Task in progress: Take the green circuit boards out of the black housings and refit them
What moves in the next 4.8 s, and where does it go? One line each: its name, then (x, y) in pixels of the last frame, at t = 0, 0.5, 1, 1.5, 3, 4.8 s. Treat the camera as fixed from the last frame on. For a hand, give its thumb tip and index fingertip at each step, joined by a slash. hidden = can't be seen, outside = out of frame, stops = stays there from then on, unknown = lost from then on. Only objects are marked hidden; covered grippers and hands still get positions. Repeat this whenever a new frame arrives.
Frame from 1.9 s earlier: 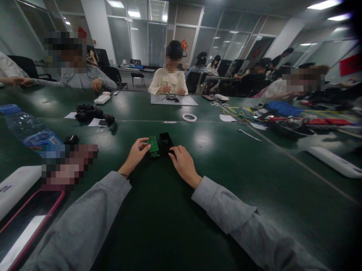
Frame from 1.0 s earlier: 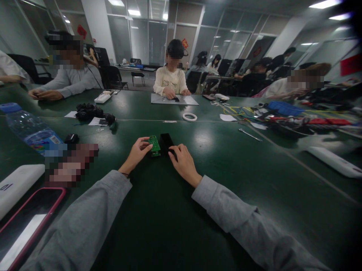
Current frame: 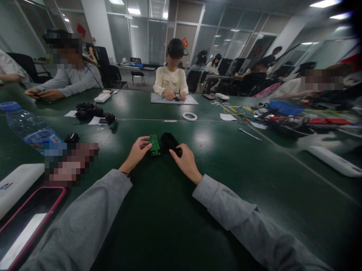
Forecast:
black plastic housing: (171, 144) (171, 144) (170, 144) (170, 145) (193, 154) (187, 146)
left hand: (151, 145)/(149, 138) (151, 145)/(150, 138) (153, 144)/(150, 138) (150, 144)/(149, 138) (147, 146)/(147, 140) (142, 146)/(144, 136)
right hand: (172, 151)/(175, 150) (172, 151)/(176, 150) (172, 151)/(176, 149) (172, 153)/(175, 147) (203, 167)/(207, 153) (195, 157)/(200, 145)

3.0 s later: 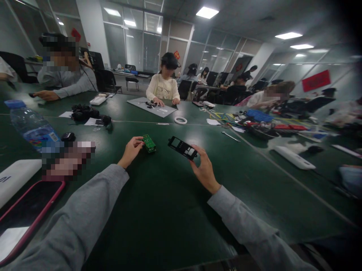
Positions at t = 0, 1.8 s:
right hand: (191, 159)/(194, 147) (185, 153)/(189, 143)

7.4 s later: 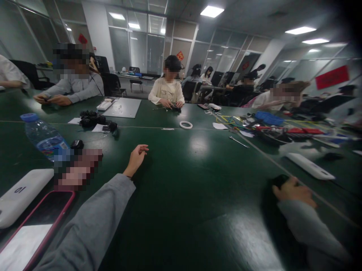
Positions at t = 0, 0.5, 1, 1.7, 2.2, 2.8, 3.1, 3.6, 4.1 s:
black plastic housing: (282, 183) (153, 155) (155, 155) (159, 147) (159, 150) (161, 149) (160, 149) (156, 151) (154, 154)
green circuit board with small display: hidden (153, 152) (155, 153) (160, 146) (159, 148) (161, 147) (161, 147) (156, 150) (154, 154)
left hand: (144, 153)/(147, 146) (149, 148)/(150, 145) (146, 145)/(149, 145) (149, 147)/(153, 151) (148, 146)/(149, 144) (148, 146)/(150, 151) (150, 148)/(153, 150) (156, 157)/(153, 145) (154, 162)/(153, 144)
right hand: (274, 181)/(294, 178) (153, 159)/(154, 146) (155, 159)/(159, 145) (166, 147)/(168, 143) (160, 155)/(161, 146) (168, 146)/(170, 142) (164, 150)/(166, 141) (162, 154)/(161, 146) (162, 153)/(160, 148)

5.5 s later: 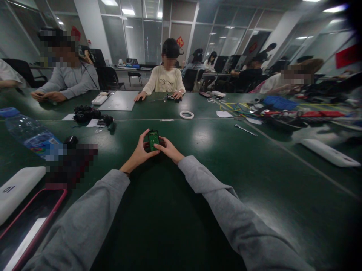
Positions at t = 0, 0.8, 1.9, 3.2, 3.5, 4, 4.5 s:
black plastic housing: (153, 140) (157, 138) (150, 147) (153, 141) (172, 131) (168, 136) (166, 137)
green circuit board with small display: (153, 142) (157, 138) hidden (148, 148) (152, 146) stops
left hand: (159, 152)/(150, 129) (155, 147)/(148, 134) (141, 138)/(142, 135) (138, 137)/(139, 134) (145, 139)/(140, 134) (148, 142)/(143, 135) (147, 142)/(143, 135)
right hand: (154, 145)/(156, 137) (157, 142)/(161, 134) (159, 150)/(151, 140) (156, 146)/(156, 133) (173, 134)/(177, 128) (169, 139)/(171, 134) (168, 141)/(169, 133)

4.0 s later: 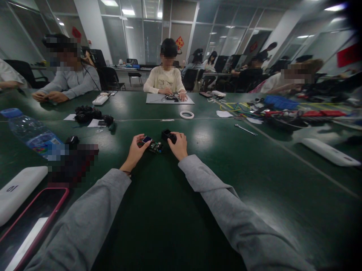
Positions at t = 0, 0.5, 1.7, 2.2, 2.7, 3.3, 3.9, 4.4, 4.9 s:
black plastic housing: (169, 136) (167, 137) (160, 136) (159, 136) (169, 133) (167, 137) (159, 140) (162, 136) (161, 136)
right hand: (170, 139)/(172, 134) (168, 141)/(169, 133) (162, 142)/(162, 132) (161, 142)/(159, 134) (173, 135)/(174, 130) (170, 138)/(171, 134) (160, 147)/(159, 138) (166, 141)/(165, 134) (165, 142)/(163, 134)

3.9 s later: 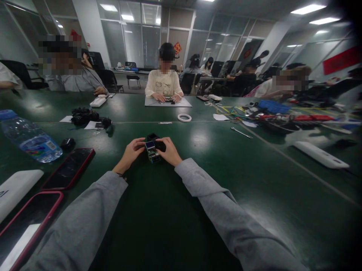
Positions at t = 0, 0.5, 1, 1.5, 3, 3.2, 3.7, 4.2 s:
black plastic housing: (157, 142) (160, 139) (158, 139) (156, 135) (163, 133) (163, 138) (160, 139) (156, 141)
green circuit board with small display: (152, 151) (152, 154) (153, 152) (145, 147) (142, 142) (140, 142) (145, 142) (146, 142)
left hand: (146, 148)/(145, 139) (147, 151)/(146, 139) (150, 146)/(146, 137) (147, 154)/(140, 133) (146, 149)/(137, 142) (146, 147)/(134, 140) (150, 150)/(141, 140) (150, 151)/(141, 139)
right hand: (157, 150)/(156, 140) (164, 144)/(163, 136) (162, 145)/(160, 136) (160, 143)/(160, 134) (165, 142)/(167, 133) (165, 143)/(167, 136) (161, 146)/(163, 138) (157, 148)/(158, 138)

